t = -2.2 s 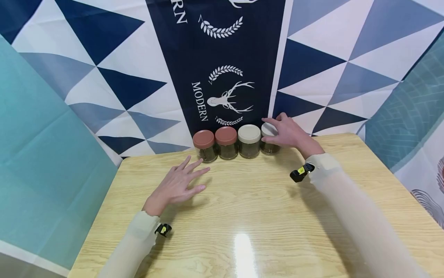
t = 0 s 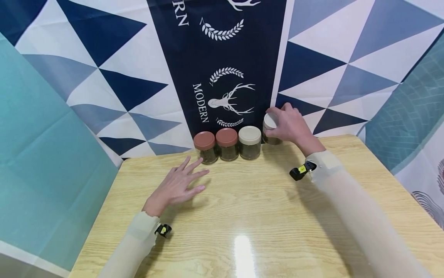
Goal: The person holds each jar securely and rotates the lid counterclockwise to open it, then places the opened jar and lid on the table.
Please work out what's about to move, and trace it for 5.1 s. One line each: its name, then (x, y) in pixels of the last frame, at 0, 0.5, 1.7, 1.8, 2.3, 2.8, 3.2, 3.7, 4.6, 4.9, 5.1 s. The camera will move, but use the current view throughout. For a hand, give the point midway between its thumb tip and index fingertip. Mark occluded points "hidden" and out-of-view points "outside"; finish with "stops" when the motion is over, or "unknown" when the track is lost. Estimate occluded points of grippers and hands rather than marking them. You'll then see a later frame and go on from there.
clear glass jar with dark beans: (272, 133) (272, 128) (261, 129) (259, 132) (249, 143) (242, 150) (240, 150) (240, 149) (239, 150) stops
white round jar lid: (273, 120) (275, 116) (277, 123) (277, 125) (269, 135) (263, 143) (261, 143) (260, 142) (259, 144) stops
right hand: (275, 122) (278, 116) (275, 120) (273, 122) (267, 132) (261, 140) (259, 140) (259, 140) stops

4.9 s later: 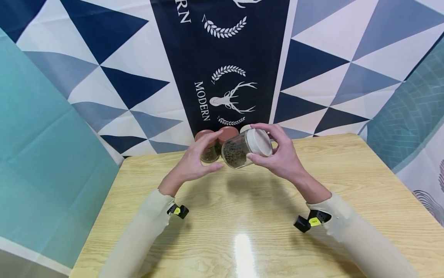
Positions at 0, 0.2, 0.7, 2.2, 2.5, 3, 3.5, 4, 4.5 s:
white round jar lid: (259, 144) (259, 144) (260, 144) (255, 147) stops
left hand: (230, 146) (235, 145) (247, 146) (250, 153) stops
right hand: (258, 141) (258, 141) (259, 142) (253, 145) (253, 146) (259, 133) (253, 145) stops

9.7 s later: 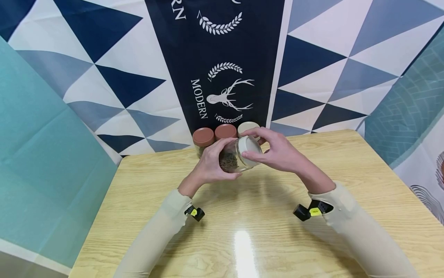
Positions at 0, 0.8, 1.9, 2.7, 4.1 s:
white round jar lid: (250, 151) (252, 152) (251, 152) (251, 155) (270, 152)
right hand: (250, 146) (252, 154) (251, 146) (251, 157) (271, 154)

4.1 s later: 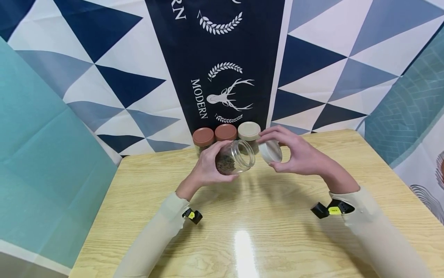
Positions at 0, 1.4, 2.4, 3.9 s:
white round jar lid: (271, 152) (266, 172) (262, 187) (264, 187)
right hand: (272, 154) (268, 176) (265, 192) (268, 182)

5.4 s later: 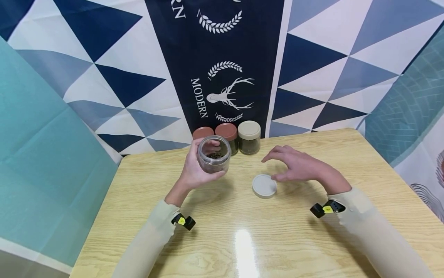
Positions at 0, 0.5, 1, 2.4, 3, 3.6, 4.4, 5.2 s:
clear glass jar with dark beans: (214, 155) (222, 161) (230, 173) (235, 187) stops
left hand: (225, 156) (232, 162) (240, 176) (244, 188) (244, 188) (243, 172) (229, 158) (207, 158)
right hand: (274, 170) (273, 170) (272, 171) (270, 171) (270, 171) (268, 172) (266, 171) (271, 158)

